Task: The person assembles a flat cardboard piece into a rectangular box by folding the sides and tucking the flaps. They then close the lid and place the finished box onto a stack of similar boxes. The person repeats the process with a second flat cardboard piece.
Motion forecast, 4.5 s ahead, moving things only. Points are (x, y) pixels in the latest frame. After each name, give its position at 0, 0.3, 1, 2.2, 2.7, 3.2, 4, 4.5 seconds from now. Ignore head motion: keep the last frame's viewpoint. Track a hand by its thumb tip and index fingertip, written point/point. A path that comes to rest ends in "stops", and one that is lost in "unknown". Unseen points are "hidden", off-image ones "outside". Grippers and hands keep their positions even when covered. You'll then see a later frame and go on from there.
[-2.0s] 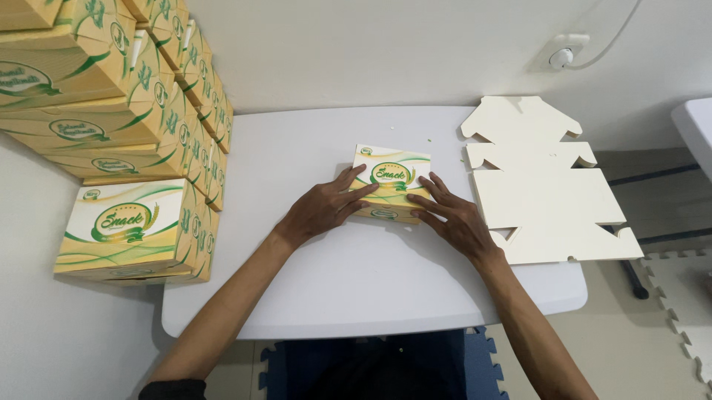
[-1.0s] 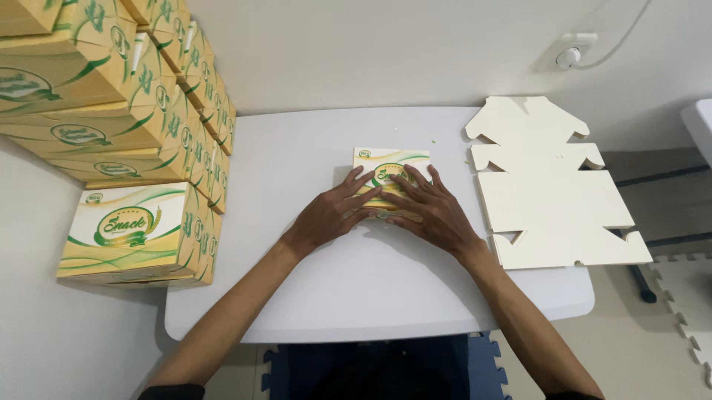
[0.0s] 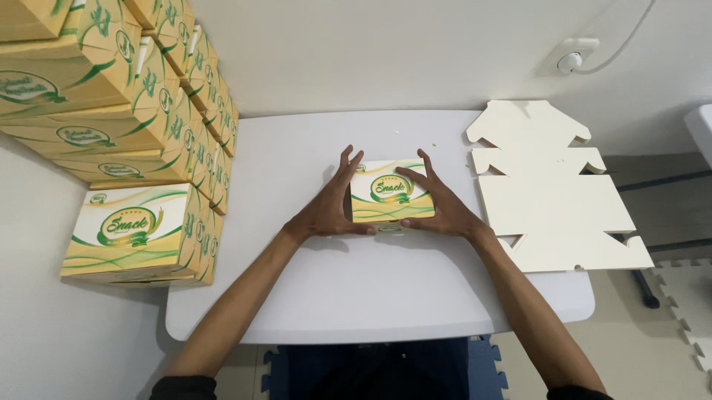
yellow and green snack box: (392, 193) (390, 193) (385, 195) (83, 213) (86, 207) stops
flat die-cut cardboard box blank: (547, 188) (547, 188) (547, 188) (547, 188) (547, 188) (549, 193) (470, 190) (380, 194)
left hand: (377, 239)/(363, 154) (378, 233)/(362, 161) (373, 228)/(359, 165) (62, 264)/(5, 243) (269, 222)/(267, 209) (352, 199)/(355, 185) (358, 180)/(355, 169) (356, 213)/(353, 185)
right hand: (397, 230)/(396, 168) (400, 230)/(397, 172) (393, 225)/(401, 169) (94, 263)/(136, 173) (360, 216)/(382, 165) (514, 286)/(525, 237) (387, 231)/(376, 212) (329, 274)/(320, 254)

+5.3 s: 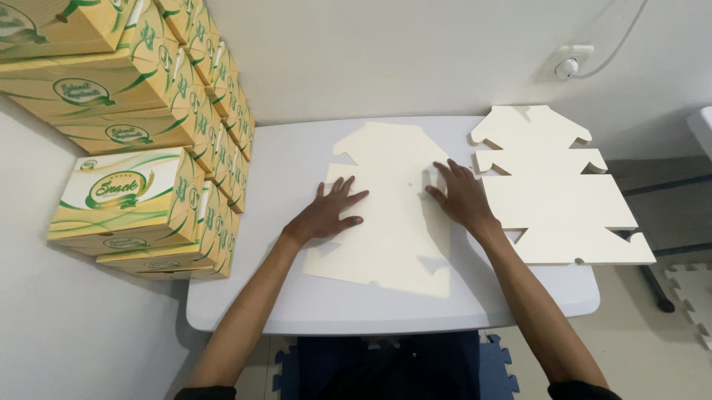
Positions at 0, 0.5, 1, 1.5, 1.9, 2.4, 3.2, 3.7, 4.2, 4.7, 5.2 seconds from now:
flat die-cut cardboard box blank: (384, 209) (356, 194) (374, 219) (387, 240) (386, 236) (386, 229) (391, 198) (386, 185) stops
left hand: (365, 218)/(367, 193) (348, 192)/(366, 174) (370, 211)/(395, 204) (364, 205)/(379, 197) (302, 278)/(344, 234) (331, 259)/(353, 238) (334, 232)/(330, 233) (341, 224)/(334, 222) (341, 221)/(333, 204) (353, 226)/(327, 195) (361, 236)/(382, 221)
right hand: (431, 188)/(435, 165) (399, 270)/(397, 248) (411, 357)/(394, 276) (449, 324)/(417, 286) (446, 283)/(436, 268) (440, 264)/(441, 245) (430, 223)/(434, 230) (424, 216)/(456, 193) (407, 223)/(438, 178) (395, 225)/(421, 192) (399, 234)/(387, 230)

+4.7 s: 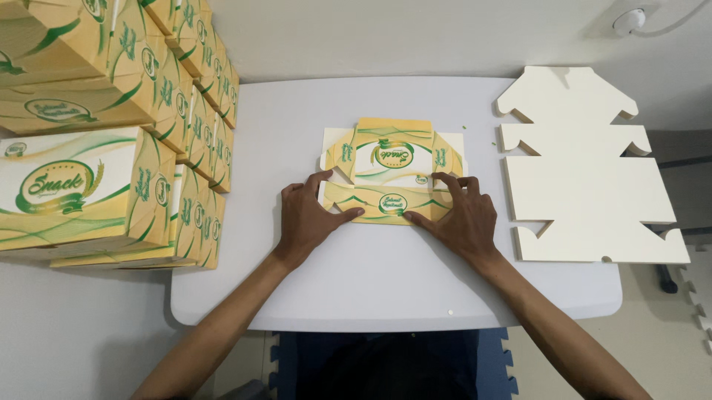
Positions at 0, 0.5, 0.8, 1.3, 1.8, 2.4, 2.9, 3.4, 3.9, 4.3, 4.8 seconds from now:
flat die-cut cardboard box blank: (393, 174) (393, 175) (393, 175) (390, 178) (392, 181) (391, 181) (393, 186) (391, 193) (391, 206) (389, 218) (388, 220)
left hand: (357, 216)/(326, 177) (365, 224)/(389, 209) (358, 228)/(387, 223) (370, 199)/(342, 131) (368, 197)/(342, 125) (361, 196)/(352, 140) (361, 199)/(350, 142) (355, 201)/(355, 171) (328, 213)/(363, 210) (337, 237)/(360, 237) (346, 257)/(362, 239)
right hand: (405, 214)/(436, 174) (407, 223)/(395, 218) (405, 220)/(400, 223) (412, 216)/(423, 146) (428, 178)/(443, 114) (423, 202)/(436, 132) (425, 199)/(447, 147) (436, 205)/(439, 187) (460, 209)/(424, 207) (443, 241)/(417, 235) (431, 232)/(409, 227)

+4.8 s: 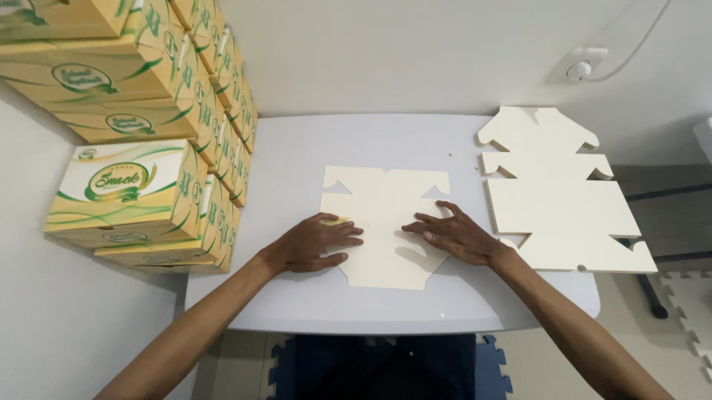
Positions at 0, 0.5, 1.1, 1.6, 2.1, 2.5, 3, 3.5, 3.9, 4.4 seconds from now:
flat die-cut cardboard box blank: (385, 226) (389, 222) (391, 220) (384, 210) (386, 201) stops
left hand: (348, 257)/(362, 243) (372, 256)/(364, 231) (399, 214)/(407, 189) (396, 199)/(421, 179) (382, 167)/(399, 148) (369, 239)/(369, 203) (369, 260)/(381, 234) (368, 261)/(396, 257) (370, 260)/(398, 255) (360, 245)/(369, 233)
right hand: (422, 233)/(404, 233) (408, 248)/(398, 238) (341, 298)/(321, 282) (412, 250)/(402, 235) (408, 253)/(401, 238) (426, 286)/(424, 237) (439, 274)/(459, 244) (444, 266)/(458, 233) (397, 279)/(391, 255) (401, 274)/(393, 259)

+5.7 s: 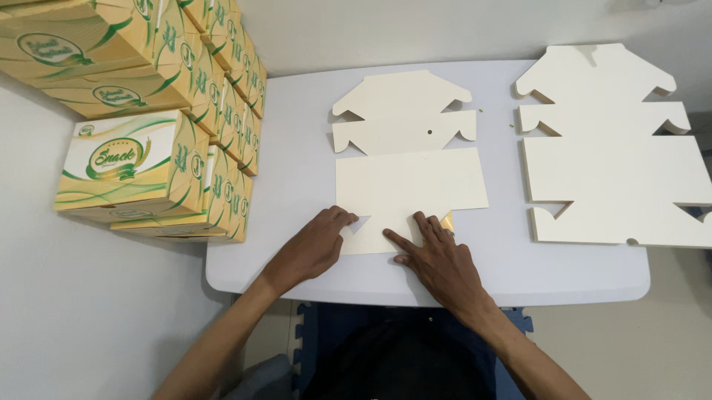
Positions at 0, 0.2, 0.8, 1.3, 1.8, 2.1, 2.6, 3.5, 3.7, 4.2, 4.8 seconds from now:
flat die-cut cardboard box blank: (407, 167) (408, 166) (403, 167) (406, 164) (408, 169) (411, 166) (407, 166) (409, 164) (405, 163) (407, 155) (406, 151)
left hand: (337, 235)/(353, 221) (348, 219)/(351, 226) (375, 254)/(371, 218) (402, 264)/(402, 233) (401, 261)/(406, 234) (376, 253)/(386, 210) (357, 252)/(367, 233) (372, 250)/(376, 223) (373, 240)/(383, 217) (371, 200)/(369, 196) (371, 188)/(365, 179)
right hand: (395, 256)/(383, 231) (396, 256)/(385, 232) (395, 260)/(385, 231) (413, 267)/(428, 216) (422, 262)/(416, 239) (448, 244)/(432, 217) (457, 262)/(461, 234) (440, 252)/(437, 210) (439, 237)/(437, 214) (444, 213)/(450, 196) (434, 200)/(429, 160)

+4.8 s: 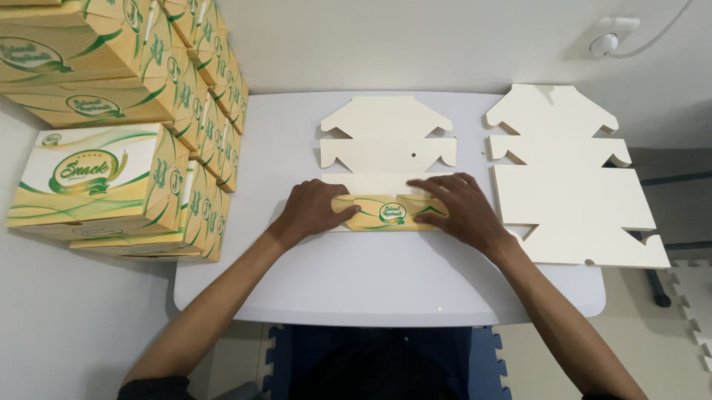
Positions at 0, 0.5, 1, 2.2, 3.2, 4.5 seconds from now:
flat die-cut cardboard box blank: (388, 173) (390, 170) (391, 169) (400, 187) (395, 186) (393, 184)
left hand: (354, 208)/(347, 199) (374, 224)/(368, 180) (374, 227)/(363, 176) (390, 224)/(393, 200) (407, 226)/(419, 195) (330, 174)/(338, 169)
right hand: (414, 221)/(410, 183) (408, 225)/(396, 214) (404, 224)/(396, 212) (466, 199)/(478, 173) (462, 179)/(465, 167) (401, 209)/(400, 194)

